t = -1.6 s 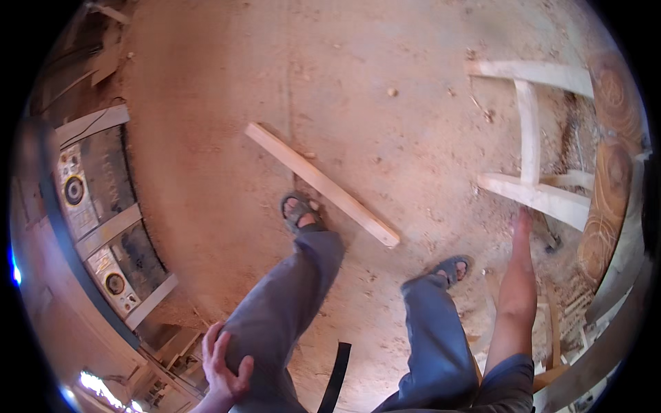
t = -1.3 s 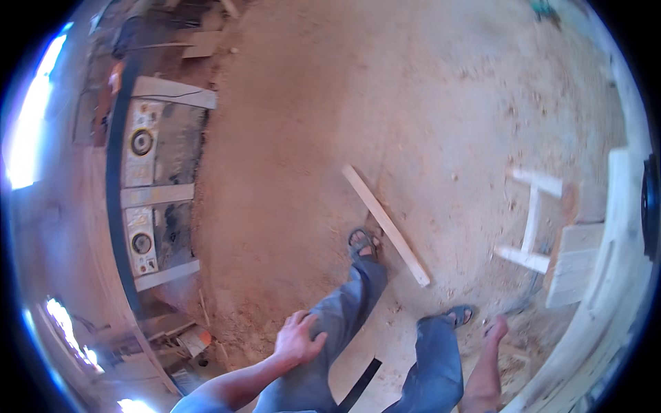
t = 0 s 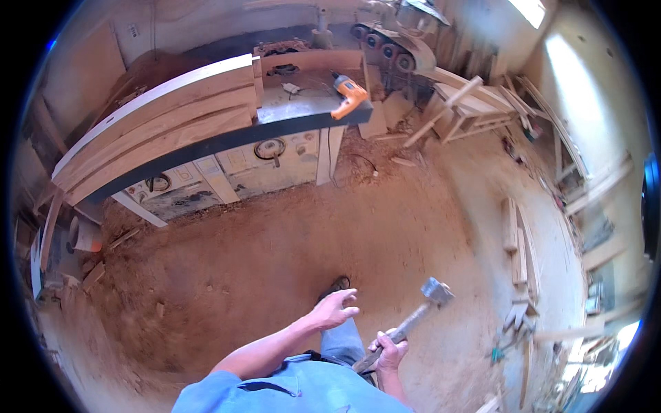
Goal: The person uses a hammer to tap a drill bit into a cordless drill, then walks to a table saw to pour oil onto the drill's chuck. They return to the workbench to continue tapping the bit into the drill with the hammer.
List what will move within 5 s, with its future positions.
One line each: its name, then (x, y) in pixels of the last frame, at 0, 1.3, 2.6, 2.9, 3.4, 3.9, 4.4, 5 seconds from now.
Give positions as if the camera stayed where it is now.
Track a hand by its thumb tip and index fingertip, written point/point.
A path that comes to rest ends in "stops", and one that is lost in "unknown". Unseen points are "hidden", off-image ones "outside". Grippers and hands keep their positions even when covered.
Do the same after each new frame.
hammer with wooden handle: (413, 319) (426, 106) (384, 84) (372, 77) (387, 85) (399, 89) (389, 86) (337, 84)
small metal drill bit: hidden (332, 73) (351, 79) (352, 79) (354, 79) (355, 75) (354, 73) (355, 78)
left hand: (357, 311)/(354, 292) (319, 97)/(309, 89) (363, 92)/(345, 92) (364, 95)/(346, 94) (365, 95)/(344, 92) (364, 92)/(346, 85) (364, 94)/(350, 80) (359, 87)/(347, 80)
right hand: (382, 330)/(389, 332) (417, 111)/(421, 112) (381, 87)/(381, 84) (374, 79)/(375, 77) (388, 86)/(387, 84) (394, 89)/(394, 87) (389, 87)/(390, 86) (334, 81)/(333, 83)

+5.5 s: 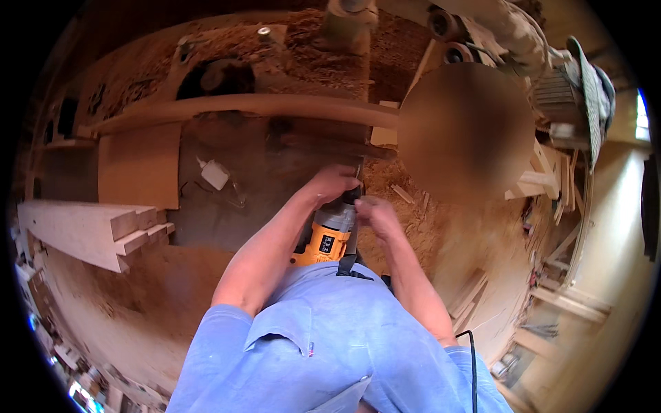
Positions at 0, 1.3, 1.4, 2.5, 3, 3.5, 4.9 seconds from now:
orange corded drill: (330, 235) (318, 232) (317, 233) (317, 231) (317, 230) (319, 228) (385, 326)
small metal drill bit: (358, 171) (337, 167) (337, 167) (335, 161) (328, 151) (274, 190) hidden
left hand: (358, 185)/(359, 181) (348, 189)/(338, 167) (346, 191)/(330, 164) (339, 171)/(328, 150) (329, 147)/(327, 135) (274, 196)/(271, 176) (408, 331)/(409, 317)
right hand: (356, 206)/(354, 206) (325, 200)/(324, 193) (325, 199)/(325, 193) (323, 196)/(323, 190) (324, 193)/(325, 191) (349, 191)/(348, 185) (345, 332)/(360, 327)

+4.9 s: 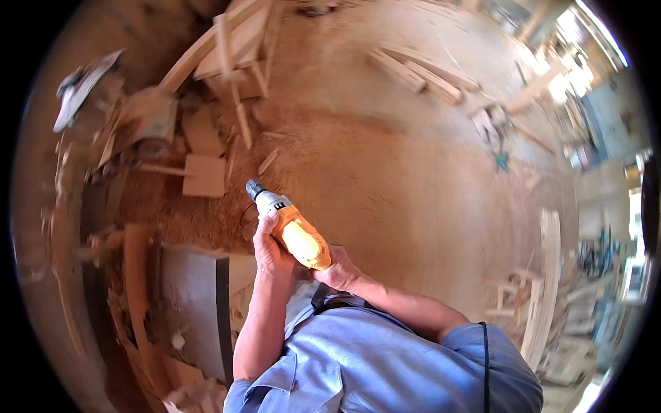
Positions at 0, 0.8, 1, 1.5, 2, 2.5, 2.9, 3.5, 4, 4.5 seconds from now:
orange corded drill: (293, 229) (417, 298) (428, 339) (393, 383) (390, 368) (428, 306) (429, 232) (426, 74) (398, 50) (402, 25)
left hand: (274, 213)/(281, 201) (329, 333)/(334, 323) (287, 276)/(289, 268) (310, 245)/(304, 236) (339, 193)/(367, 163) (263, 55)/(269, 32) (243, 20)/(238, 6) outside outside outside
right hand: (309, 269)/(304, 252) (399, 318)/(399, 304) (428, 337)/(428, 332) (407, 392)/(405, 392) (407, 379)/(402, 383) (448, 325)/(447, 329) (449, 232)/(445, 231) (439, 82)/(440, 80) (412, 49)/(411, 47) (411, 30)/(409, 27)

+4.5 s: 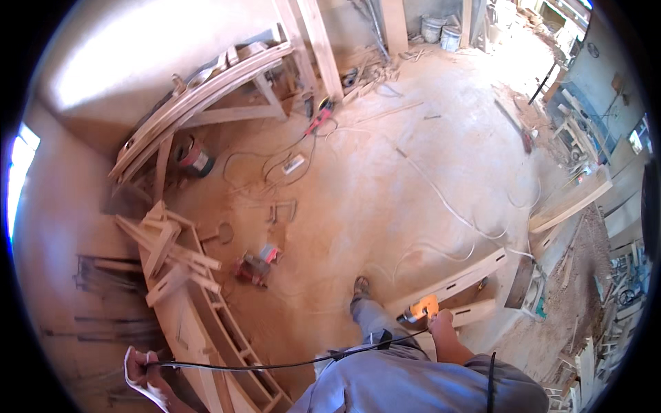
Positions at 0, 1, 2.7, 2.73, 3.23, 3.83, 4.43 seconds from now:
orange corded drill: (422, 309) (459, 209) (509, 70) (509, 69) (499, 43) (503, 32) (523, 50)
left hand: (149, 356)/(133, 346) (340, 42)/(341, 30) (485, 18)/(486, 21) (489, 20)/(490, 22) (508, 26)/(509, 29) (494, 20)/(496, 23) (477, 28)/(476, 30)
right hand: (439, 312)/(435, 313) (485, 213)/(484, 210) (516, 74)/(517, 72) (515, 72)/(515, 70) (512, 49)/(509, 47) (507, 35)/(506, 33) (535, 55)/(534, 53)

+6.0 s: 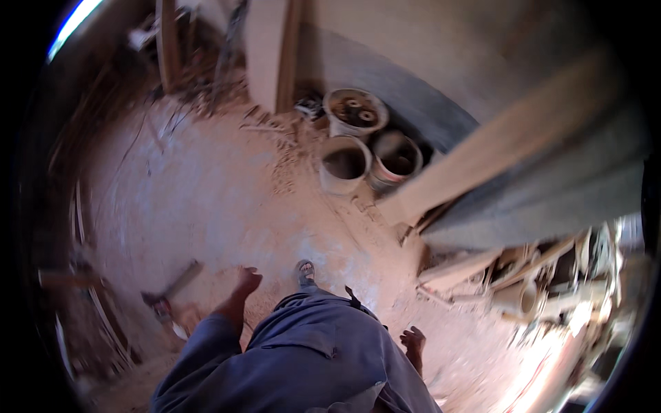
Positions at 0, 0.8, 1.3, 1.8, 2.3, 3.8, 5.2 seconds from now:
left hand: (261, 278)/(257, 272) (233, 274)/(232, 278) (211, 248)/(216, 256) (136, 217)/(139, 222) (127, 232)/(130, 233) (78, 243)/(80, 243) (47, 269)/(50, 271)
right hand: (407, 332)/(410, 327) (351, 191)/(351, 190) (244, 138)/(245, 137) (230, 143)/(233, 145) (120, 135)/(121, 136) (78, 176)/(80, 178) (33, 248)/(33, 250)

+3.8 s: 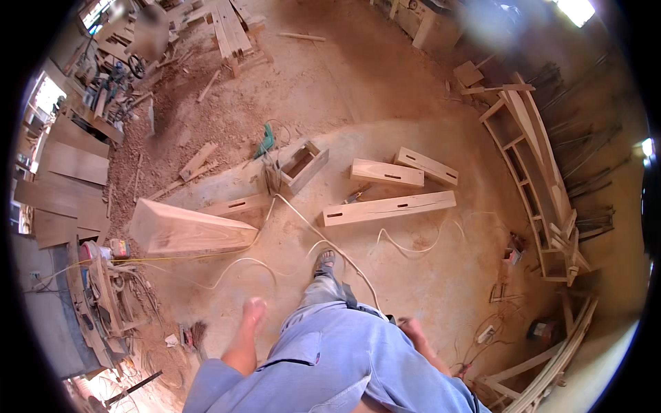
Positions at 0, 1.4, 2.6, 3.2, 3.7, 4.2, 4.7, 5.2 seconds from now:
green corded drill: (266, 141) (266, 141) (266, 141) (262, 132) (251, 41) (297, 32) outside outside
left hand: (264, 304)/(262, 307) (292, 83)/(288, 90) (285, 114)/(282, 126) (261, 124)/(265, 124) (250, 26)/(250, 30) (284, 69)/(284, 69) (279, 7)/(277, 8) outside
right hand: (400, 327)/(398, 321) (379, 17)/(376, 15) (358, 68)/(350, 67) (350, 64)/(343, 60) (280, 59)/(280, 70) (297, 20)/(294, 33) outside outside

